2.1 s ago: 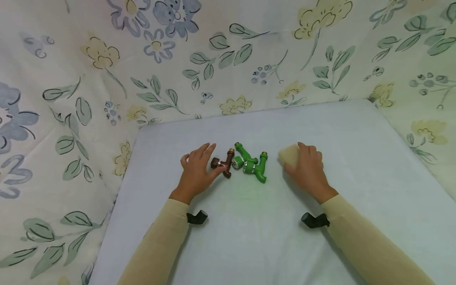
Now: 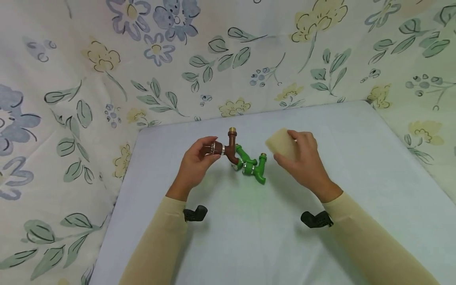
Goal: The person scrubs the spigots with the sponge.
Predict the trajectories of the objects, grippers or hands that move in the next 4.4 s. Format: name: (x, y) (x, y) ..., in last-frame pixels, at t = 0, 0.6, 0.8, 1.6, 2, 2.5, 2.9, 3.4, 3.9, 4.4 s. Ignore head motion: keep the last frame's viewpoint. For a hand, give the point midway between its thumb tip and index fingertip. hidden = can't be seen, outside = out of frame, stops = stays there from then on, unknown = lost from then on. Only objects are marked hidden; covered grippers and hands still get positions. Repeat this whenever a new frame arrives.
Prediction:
beige sponge: (281, 145) (253, 162) (253, 163) (266, 151) (257, 161) (253, 168) (259, 161) (266, 154) (253, 169) (254, 167)
brown spigot: (227, 149) (240, 155) (240, 156) (249, 165) (241, 161) (239, 159) (244, 163) (250, 167) (240, 161) (240, 161)
left hand: (217, 148) (235, 155) (236, 157) (243, 163) (240, 161) (239, 160) (243, 163) stops
right hand: (282, 144) (255, 162) (253, 165) (266, 153) (257, 164) (253, 168) (259, 162) (266, 156) (253, 170) (255, 168)

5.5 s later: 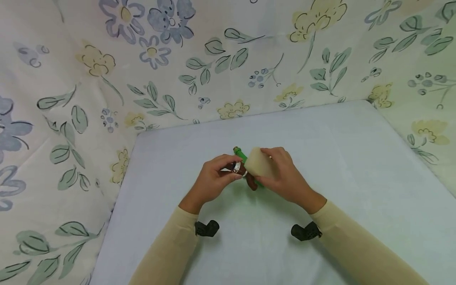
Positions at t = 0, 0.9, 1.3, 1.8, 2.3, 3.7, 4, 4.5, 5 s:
beige sponge: (259, 163) (262, 167) (257, 171) (265, 163) (265, 164) (272, 158) (272, 159) (265, 169) (263, 172)
brown spigot: (245, 172) (244, 164) (242, 162) (246, 166) (247, 165) (251, 165) (250, 165) (249, 165) (246, 162)
left hand: (241, 169) (232, 160) (230, 160) (234, 163) stops
right hand: (259, 165) (261, 167) (257, 169) (264, 158) (264, 160) (270, 156) (270, 156) (263, 165) (262, 169)

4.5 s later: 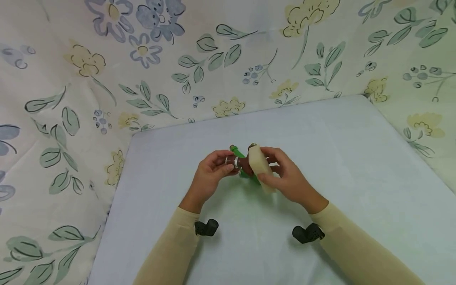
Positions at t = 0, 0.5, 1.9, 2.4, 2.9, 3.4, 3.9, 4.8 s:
beige sponge: (260, 167) (258, 170) (262, 165) (257, 167) (249, 160) (260, 155) (251, 163) (255, 160)
left hand: (232, 161) (230, 160) (234, 163) (238, 165) (243, 166) stops
right hand: (258, 163) (256, 167) (260, 164) (257, 161) (248, 156) (258, 149) (250, 159) (254, 153)

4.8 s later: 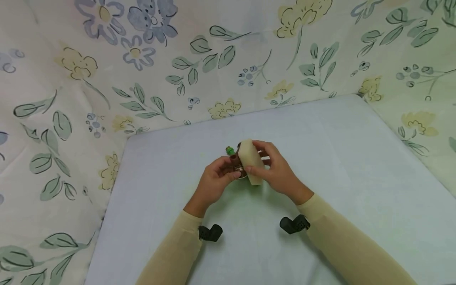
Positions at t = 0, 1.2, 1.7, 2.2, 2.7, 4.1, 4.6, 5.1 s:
beige sponge: (251, 162) (245, 166) (255, 160) (245, 169) (245, 169) (246, 172) (250, 167) (245, 173)
brown spigot: (237, 161) (231, 157) (238, 159) (231, 155) (229, 151) (230, 152) (235, 155) (231, 151)
left hand: (239, 170) (236, 168) (239, 169) (236, 167) (233, 161) (234, 159) (234, 163) (231, 160)
right hand: (250, 155) (243, 162) (253, 154) (244, 165) (244, 164) (245, 165) (248, 159) (245, 166)

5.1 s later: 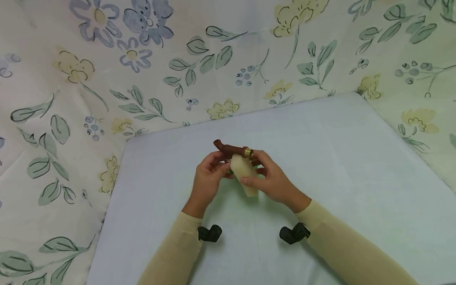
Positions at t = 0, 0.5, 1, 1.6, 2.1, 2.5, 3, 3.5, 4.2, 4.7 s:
beige sponge: (244, 173) (243, 173) (249, 167) (244, 172) (248, 168) (245, 170) (244, 169) (244, 163) stops
right hand: (243, 166) (241, 166) (247, 159) (242, 165) (246, 160) (244, 164) (244, 162) stops

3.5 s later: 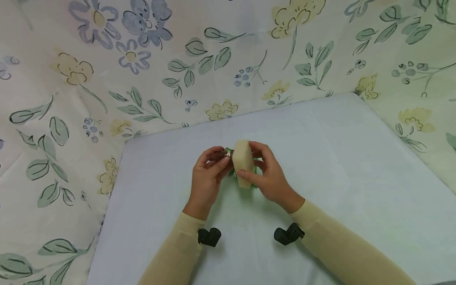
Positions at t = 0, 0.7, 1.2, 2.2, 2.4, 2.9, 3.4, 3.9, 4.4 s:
brown spigot: (224, 158) (225, 157) (224, 156) (222, 155) (223, 156) (220, 156) (193, 154) (186, 175) (188, 180)
left hand: (224, 154) (223, 155) (223, 156) (222, 154) (223, 155) (220, 154) (193, 150) (188, 178) (190, 185)

